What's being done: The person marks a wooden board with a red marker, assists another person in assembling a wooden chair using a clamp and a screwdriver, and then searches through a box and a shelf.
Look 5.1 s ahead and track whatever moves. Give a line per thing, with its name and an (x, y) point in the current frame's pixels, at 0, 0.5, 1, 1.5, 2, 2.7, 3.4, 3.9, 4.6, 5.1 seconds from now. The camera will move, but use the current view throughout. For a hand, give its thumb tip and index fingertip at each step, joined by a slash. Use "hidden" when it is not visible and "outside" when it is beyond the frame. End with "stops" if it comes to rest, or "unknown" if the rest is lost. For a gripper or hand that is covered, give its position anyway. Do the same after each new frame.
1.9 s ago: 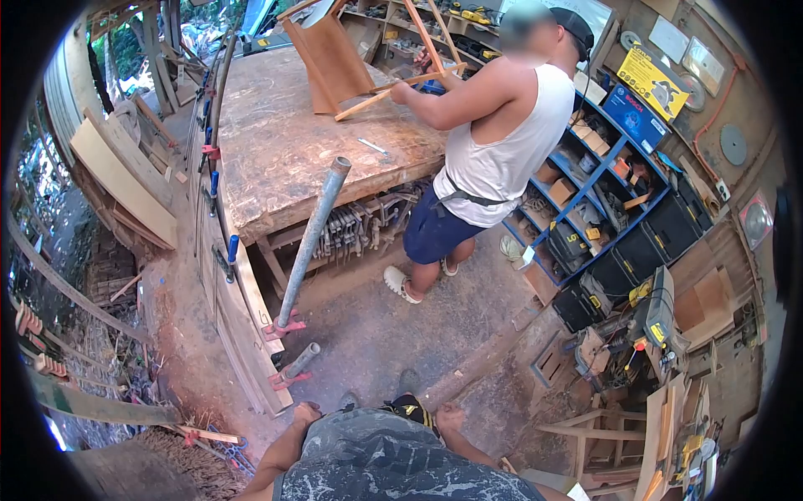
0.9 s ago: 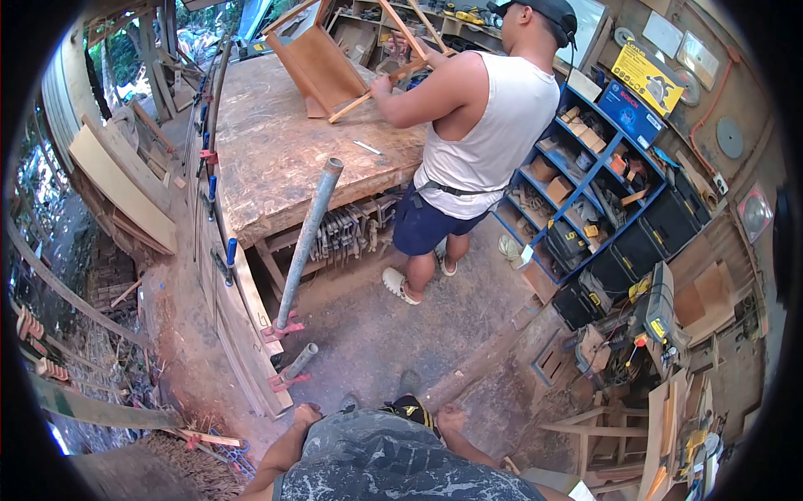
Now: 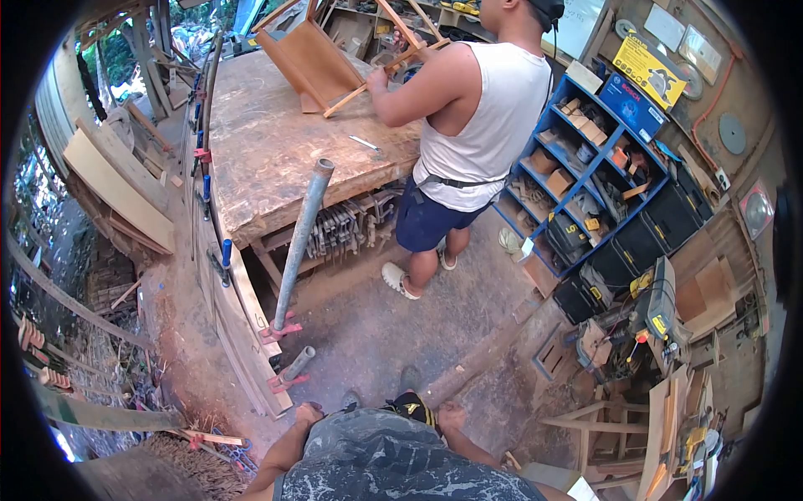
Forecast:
left hand: (320, 413)/(320, 409) (319, 411)/(319, 406) (320, 411)/(320, 406) (326, 410)/(322, 409) (362, 384)/(357, 386) (437, 316)/(437, 319) (521, 234)/(516, 236) (502, 234)/(497, 238) (501, 208)/(498, 213) (484, 152)/(481, 155)
right hand: (443, 406)/(447, 405) (442, 404)/(445, 403) (442, 403)/(445, 402) (446, 403)/(450, 403) (481, 400)/(482, 402) (524, 357)/(523, 361) (574, 289)/(570, 292) (567, 259)/(567, 263) (541, 187)/(540, 188) (502, 136)/(501, 139)

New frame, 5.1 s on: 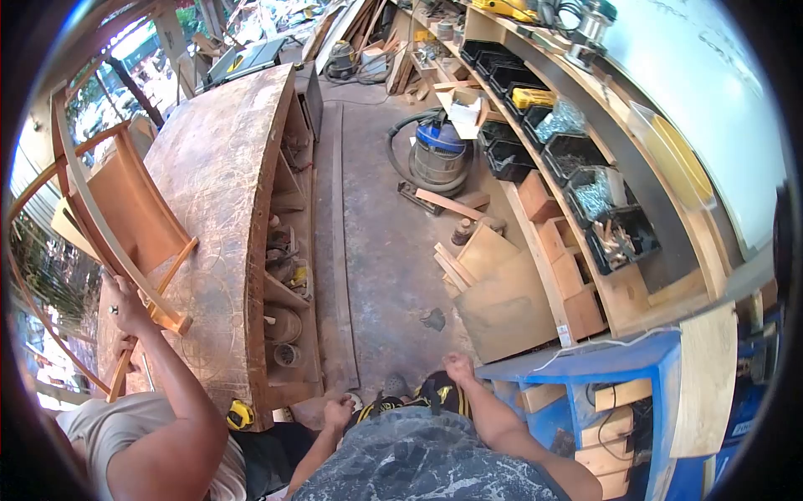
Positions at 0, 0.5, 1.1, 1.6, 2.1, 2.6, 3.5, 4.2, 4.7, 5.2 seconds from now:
left hand: (350, 404)/(350, 401) (343, 408)/(343, 412) (355, 298)/(352, 302) (349, 295)/(348, 301) (313, 245)/(315, 250) (379, 265)/(381, 273) (386, 227)/(386, 234) stops
right hand: (445, 360)/(446, 359) (424, 303)/(426, 303) (435, 241)/(435, 242) (400, 230)/(402, 232) (374, 202)/(376, 204) (388, 173)/(391, 175) stops

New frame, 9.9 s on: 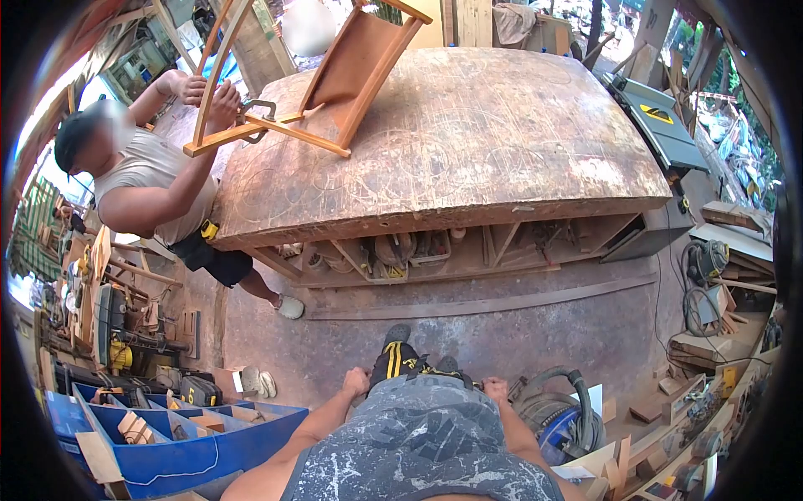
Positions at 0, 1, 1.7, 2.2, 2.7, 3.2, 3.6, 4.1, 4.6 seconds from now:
left hand: (370, 376)/(370, 373) (371, 375)/(371, 373) (369, 373)/(371, 371) (369, 374)/(371, 372) (369, 374)/(372, 372) (368, 372)/(369, 370) (306, 293)/(305, 290) (252, 159)/(249, 154) (253, 144)/(250, 143)
right hand: (485, 381)/(484, 384) (486, 379)/(485, 383) (486, 377)/(485, 379) (484, 379)/(484, 381) (487, 379)/(486, 382) (486, 375)/(486, 377) (476, 301)/(478, 302) (417, 171)/(420, 167) (415, 164)/(417, 164)

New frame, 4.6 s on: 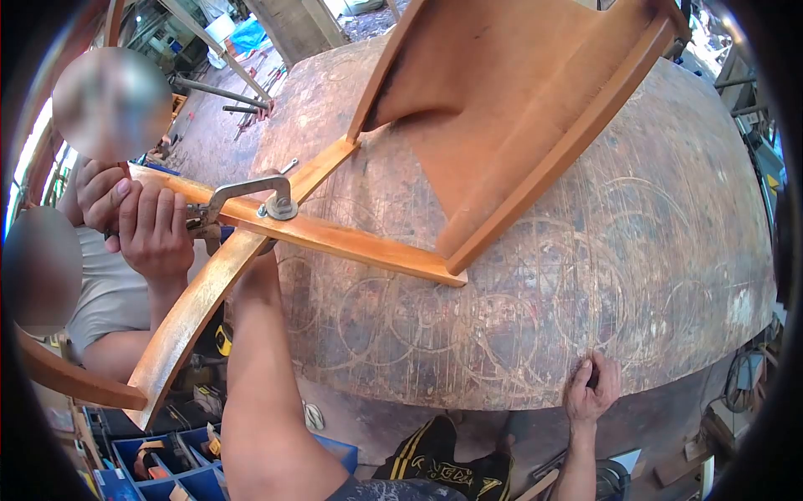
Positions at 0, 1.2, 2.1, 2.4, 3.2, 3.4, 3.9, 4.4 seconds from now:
small silver wrench: hidden (235, 288) (223, 251) (224, 250) (237, 253) stops
left hand: (272, 190)/(266, 186) (343, 381)/(330, 368) (354, 387)/(346, 374) (352, 386)/(344, 373) (350, 386)/(342, 374) (351, 385)/(343, 375) (139, 427)/(115, 398) (123, 408)/(114, 393)
right hand: (592, 360)/(594, 355) (287, 329)/(278, 309) (239, 268)/(252, 261) (236, 260)/(253, 261) (261, 275)/(263, 264) (237, 262)/(241, 248) (216, 284)/(236, 270) (243, 260)/(253, 247)

